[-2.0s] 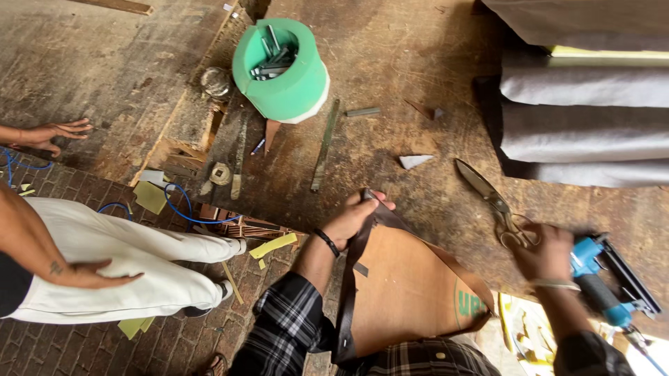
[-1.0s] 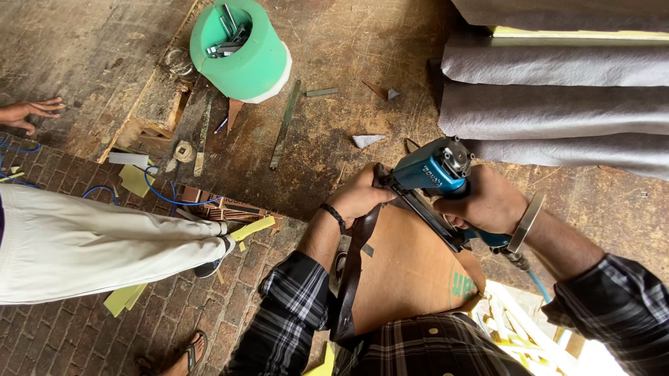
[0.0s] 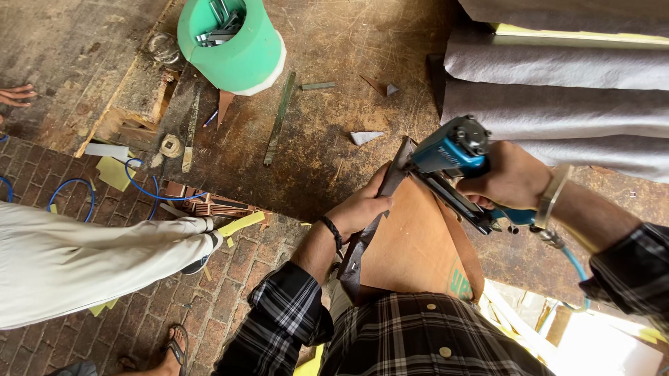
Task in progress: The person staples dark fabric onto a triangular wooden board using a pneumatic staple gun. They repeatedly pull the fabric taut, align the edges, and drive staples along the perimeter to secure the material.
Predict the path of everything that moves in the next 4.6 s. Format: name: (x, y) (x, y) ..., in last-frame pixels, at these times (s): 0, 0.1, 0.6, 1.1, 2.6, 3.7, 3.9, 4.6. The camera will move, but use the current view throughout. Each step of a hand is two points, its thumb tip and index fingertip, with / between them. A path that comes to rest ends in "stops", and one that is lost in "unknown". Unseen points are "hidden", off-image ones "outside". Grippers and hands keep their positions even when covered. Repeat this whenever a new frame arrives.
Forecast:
triangular wooden board with dark fabric: (410, 238) (409, 239) (413, 240) (407, 238) (350, 188) stops
blue pneumatic staple gun: (455, 167) (446, 170) (435, 188) (435, 199) (382, 165) (411, 155) (414, 154) (381, 175)
strip of staples: (318, 86) (318, 86) (318, 86) (318, 86) (318, 86) (335, 96) (336, 95) hidden
left hand: (392, 203)/(393, 162) (391, 208)/(388, 162) (391, 222)/(391, 172) (378, 232)/(373, 186) (354, 209)/(350, 177) (325, 107)/(322, 95) (333, 107)/(329, 106) (338, 185)/(338, 166)
right hand: (458, 187)/(470, 190) (453, 188)/(462, 184) (441, 212)/(454, 214) (436, 224)/(444, 219) (369, 174)/(373, 166) (417, 150)/(408, 152) (423, 149)/(407, 146) (397, 180)/(377, 170)

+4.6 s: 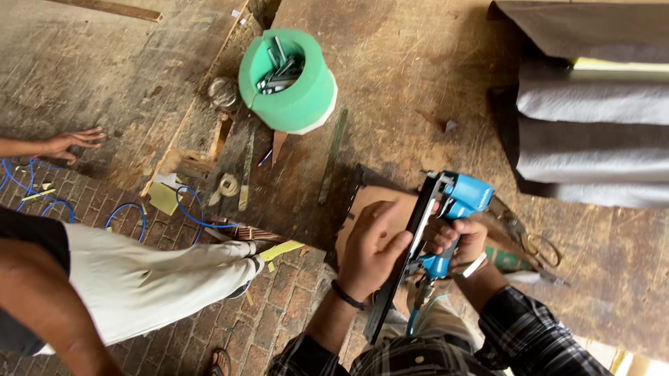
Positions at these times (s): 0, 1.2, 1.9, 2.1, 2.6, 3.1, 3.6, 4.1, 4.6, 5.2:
triangular wooden board with dark fabric: (402, 219) (398, 223) (434, 236) (431, 235) (464, 252) (465, 256) (469, 251) (441, 235) (426, 226) (372, 213)
blue pneumatic staple gun: (444, 221) (450, 239) (452, 249) (445, 246) (395, 220) (384, 218) (383, 222) (431, 218) (555, 255) (480, 235)
left hand: (401, 235)/(398, 213) (360, 229)/(338, 215) (372, 233)/(392, 233) (382, 240)/(391, 229) (396, 244)/(396, 225) (396, 245)/(395, 224) (394, 254)/(390, 222) (383, 247)/(382, 219) (348, 239)/(342, 232) (340, 166)/(328, 139)
right hand: (458, 223)/(435, 211) (440, 259)/(444, 256) (457, 267)/(466, 269) (458, 263)/(465, 265) (404, 232)/(411, 232) (396, 229)/(406, 229) (393, 235)/(406, 233) (432, 233)/(445, 239) (539, 270)/(545, 263) (477, 259)/(480, 230)

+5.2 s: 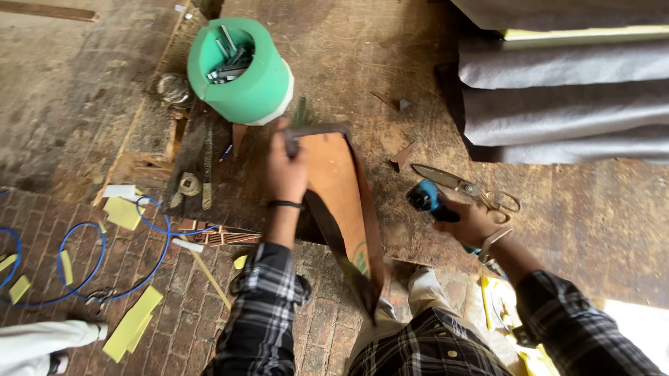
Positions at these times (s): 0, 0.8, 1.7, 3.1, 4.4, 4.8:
triangular wooden board with dark fabric: (337, 198) (368, 208) (366, 202) (364, 209) (332, 206) (338, 245)
blue pneumatic staple gun: (437, 206) (439, 186) (420, 198) (408, 139) (391, 223) (391, 223)
left hand: (300, 153)/(286, 127) (357, 127)/(376, 131) (359, 143)/(351, 121) (358, 156)/(342, 123) (242, 299)/(258, 276) (271, 276)/(296, 250)
right hand: (437, 230)/(437, 203) (365, 154)/(368, 166) (422, 228)/(420, 196) (403, 163)/(409, 165) (417, 158)/(391, 156) (374, 135)/(354, 144)

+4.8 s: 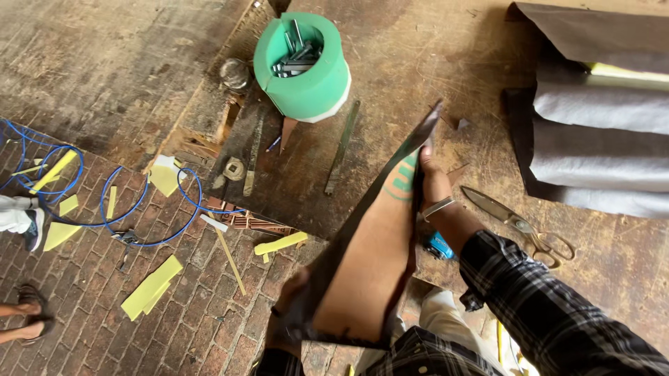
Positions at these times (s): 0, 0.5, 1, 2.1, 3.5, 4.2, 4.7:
triangular wooden board with dark fabric: (371, 251) (349, 221) (393, 247) (389, 230) (393, 281) (405, 288) (394, 189)
blue pneumatic staple gun: (439, 247) (439, 247) (439, 247) (439, 247) (443, 189) (458, 215) (468, 228)
left hand: (301, 270)/(327, 247) (329, 265)/(330, 229) (356, 250)/(389, 256) (374, 159)/(357, 135) (390, 228)/(386, 187) (405, 235)/(405, 180) (395, 156)/(372, 117)
right hand: (426, 146)/(403, 152) (361, 216)/(369, 190) (390, 237)/(357, 228) (394, 135)/(381, 145) (443, 200)/(448, 200) (446, 228)/(467, 229) (438, 238)/(443, 214)

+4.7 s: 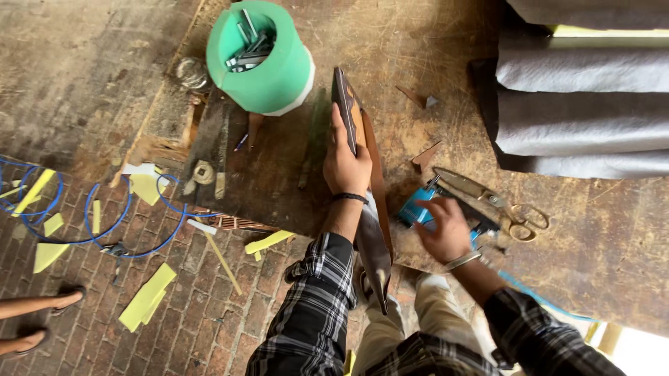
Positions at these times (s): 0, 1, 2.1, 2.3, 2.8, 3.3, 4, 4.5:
triangular wooden board with dark fabric: (364, 178) (364, 151) (362, 177) (364, 178) (360, 167) (366, 168) (355, 155) (355, 171)
blue pneumatic staple gun: (439, 211) (423, 187) (393, 146) (392, 150) (398, 169) (433, 198) (433, 198) (430, 193)
left hand: (362, 143)/(332, 104) (372, 173)/(350, 144) (359, 187)/(328, 157) (361, 188)/(329, 158) (365, 190)/(330, 153) (386, 190)/(351, 157) (361, 217)/(342, 191) (366, 215)/(334, 189)
right hand: (414, 222)/(417, 198) (380, 161)/(377, 174) (393, 165)/(396, 151) (395, 168)/(394, 149) (401, 188)/(412, 174) (394, 212)/(389, 209) (373, 196)/(372, 207) (415, 208)/(429, 178)

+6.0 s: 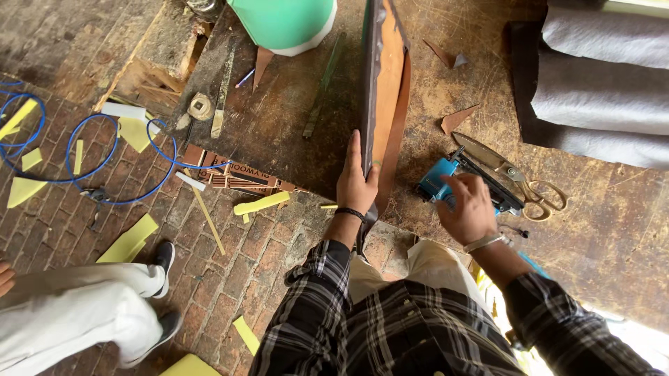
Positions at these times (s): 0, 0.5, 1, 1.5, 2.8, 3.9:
triangular wooden board with dark fabric: (385, 104) (383, 100) (385, 91) (318, 138) (321, 161) (317, 162)
blue pneumatic staple gun: (462, 188) (464, 180) (464, 180) (464, 180) (464, 180) (422, 240)
left hand: (379, 166)/(354, 131) (357, 171)/(358, 151) (373, 200)/(355, 172) (393, 209)/(385, 173) (425, 203)/(413, 192) (423, 199)/(416, 193)
right hand: (433, 204)/(444, 178) (386, 160)/(378, 167) (383, 155)/(386, 161) (382, 187)/(384, 167) (429, 212)/(439, 210) (407, 254)/(412, 266)

